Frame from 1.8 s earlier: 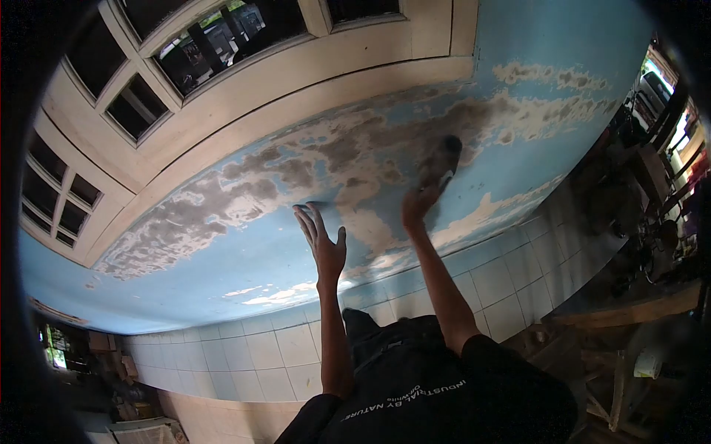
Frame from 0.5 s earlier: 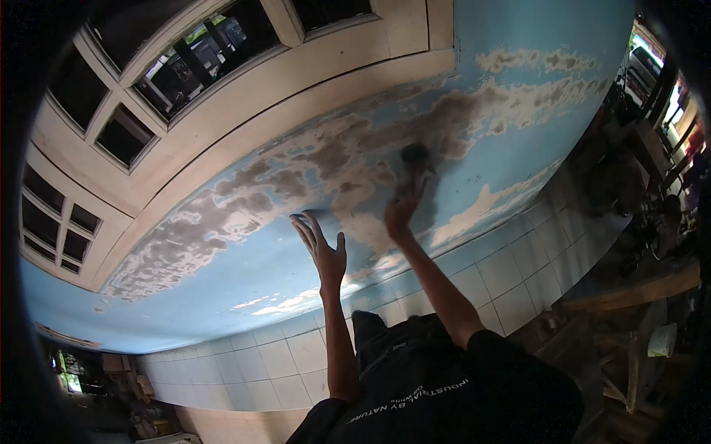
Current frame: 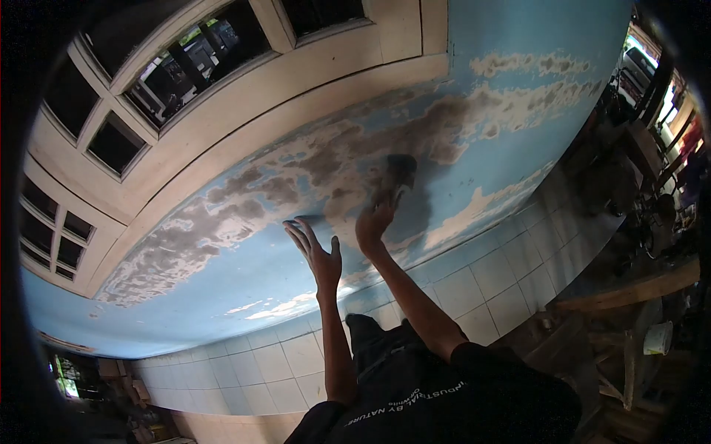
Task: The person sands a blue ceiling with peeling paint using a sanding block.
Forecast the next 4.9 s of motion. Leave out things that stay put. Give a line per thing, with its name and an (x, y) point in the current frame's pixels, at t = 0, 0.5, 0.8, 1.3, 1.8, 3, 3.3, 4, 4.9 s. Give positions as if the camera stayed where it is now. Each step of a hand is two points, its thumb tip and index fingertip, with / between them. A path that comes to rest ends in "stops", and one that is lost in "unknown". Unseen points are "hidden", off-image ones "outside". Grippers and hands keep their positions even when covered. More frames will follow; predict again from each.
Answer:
dark folded sandpaper pad: (396, 175) (382, 175) (396, 191) (394, 184) (370, 174) (385, 163) (375, 166) (317, 191) (303, 196)
right hand: (373, 193)/(382, 177) (372, 199)/(386, 186) (374, 205)/(381, 192) (378, 208)/(387, 193) (365, 197)/(372, 180) (372, 192)/(376, 169) (362, 198)/(360, 180) (312, 219)/(313, 201) (308, 219)/(305, 197)

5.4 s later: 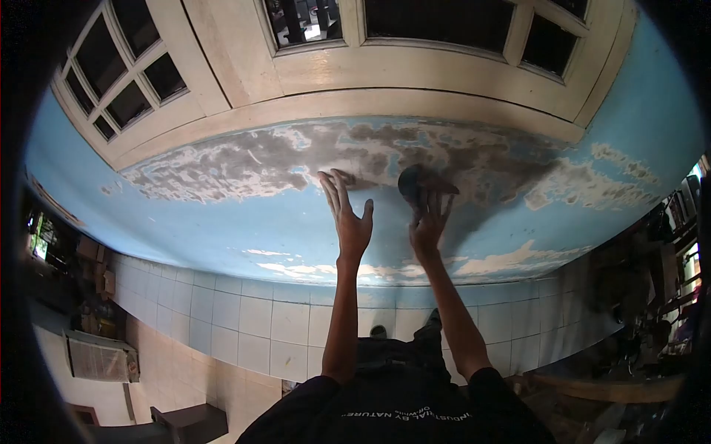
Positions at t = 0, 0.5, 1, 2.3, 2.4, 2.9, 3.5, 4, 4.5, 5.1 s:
dark folded sandpaper pad: (423, 184) (447, 189) (460, 189) (480, 187) (490, 190) (464, 193) (426, 192) (423, 199) (418, 194) (421, 178)
right hand: (416, 206)/(422, 187) (440, 208)/(444, 192) (457, 207)/(463, 190) (469, 206)/(478, 189) (488, 208)/(491, 190) (456, 210)/(462, 190) (432, 210)/(427, 191) (428, 217)/(422, 199) (424, 217)/(417, 197) (424, 200)/(422, 177)

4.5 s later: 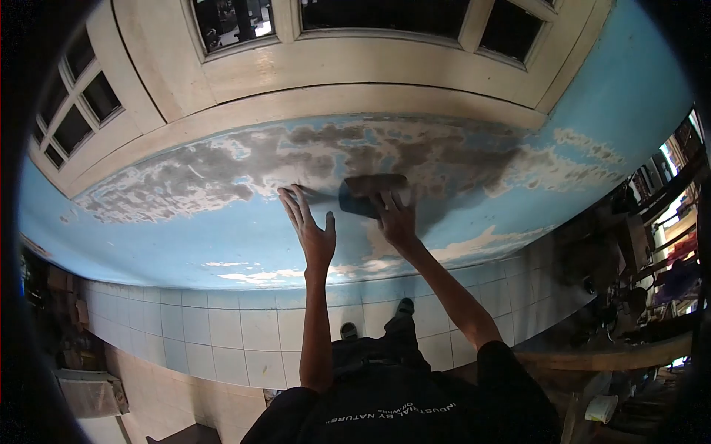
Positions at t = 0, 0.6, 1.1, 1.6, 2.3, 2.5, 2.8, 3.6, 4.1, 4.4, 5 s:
dark folded sandpaper pad: (370, 192) (371, 176) (380, 159) (417, 172) (471, 195) (443, 192) (457, 195) (465, 192) (459, 186) (447, 185) (445, 181)
right hand: (378, 215)/(370, 195) (376, 197)/(373, 174) (378, 185)/(379, 161) (399, 194)/(416, 177) (442, 200)/(452, 198) (419, 202)/(433, 197) (431, 200)/(436, 196) (441, 194)/(443, 192) (428, 195)/(438, 191) (416, 197)/(430, 191) (423, 194)/(436, 188)

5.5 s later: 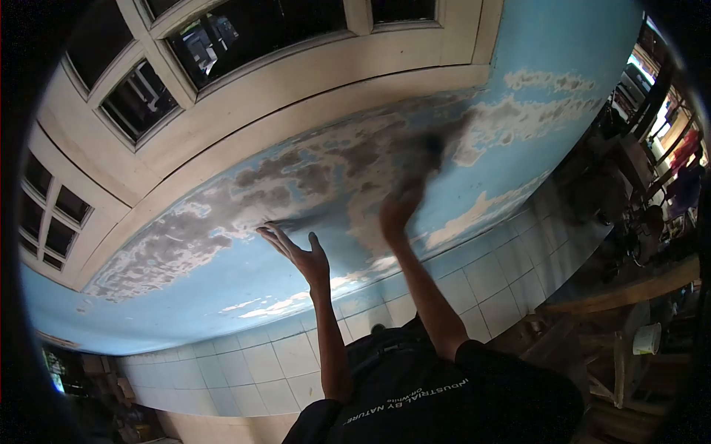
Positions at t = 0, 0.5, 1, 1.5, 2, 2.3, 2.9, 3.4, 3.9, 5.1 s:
dark folded sandpaper pad: (424, 157) (434, 149) (422, 157) (401, 166) (409, 162) (398, 168) (455, 160) (459, 156) (434, 165) (439, 161)
right hand: (392, 185)/(409, 170) (403, 174)/(416, 162) (397, 181)/(405, 171) (385, 191)/(394, 177) (392, 188)/(401, 171) (386, 193)/(400, 176) (426, 176)/(437, 166) (445, 168)/(451, 161) (416, 183)/(420, 177) (421, 179)/(431, 171)

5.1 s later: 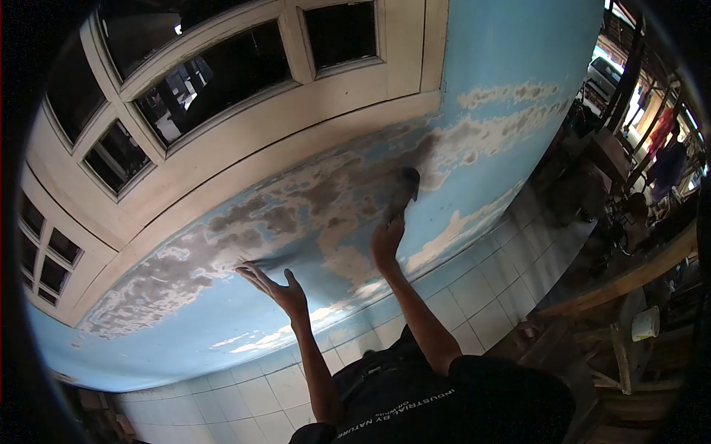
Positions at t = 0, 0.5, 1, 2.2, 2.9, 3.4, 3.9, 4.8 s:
dark folded sandpaper pad: (404, 189) (410, 185) (421, 176) (412, 181) (409, 189) (414, 185) (408, 190) (404, 196)
right hand: (387, 209)/(397, 198) (392, 207)/(397, 196) (399, 197)/(406, 184) (397, 201)/(405, 186) (393, 209)/(400, 198) (396, 205)/(404, 193) (392, 210)/(400, 199) (388, 216)/(396, 205)

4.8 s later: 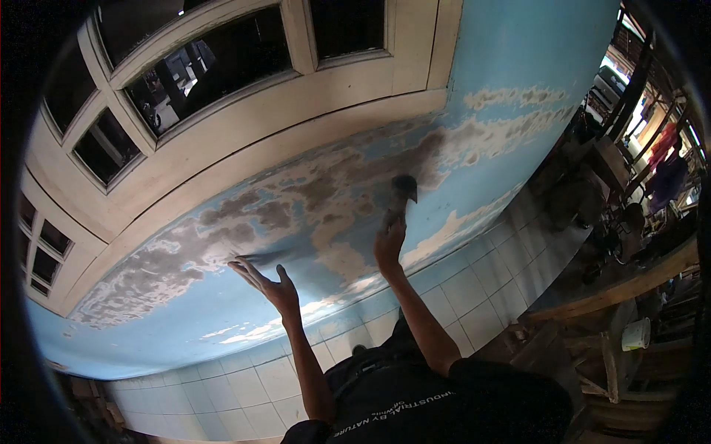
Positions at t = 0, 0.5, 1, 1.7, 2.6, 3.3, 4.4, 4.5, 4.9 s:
right hand: (385, 214)/(393, 202) (388, 209)/(398, 198) (393, 202)/(400, 192) (389, 209)/(395, 198) (385, 209)/(394, 193) (388, 211)/(395, 198) (392, 203)/(398, 191) (386, 212)/(395, 198) (393, 210)/(401, 196)

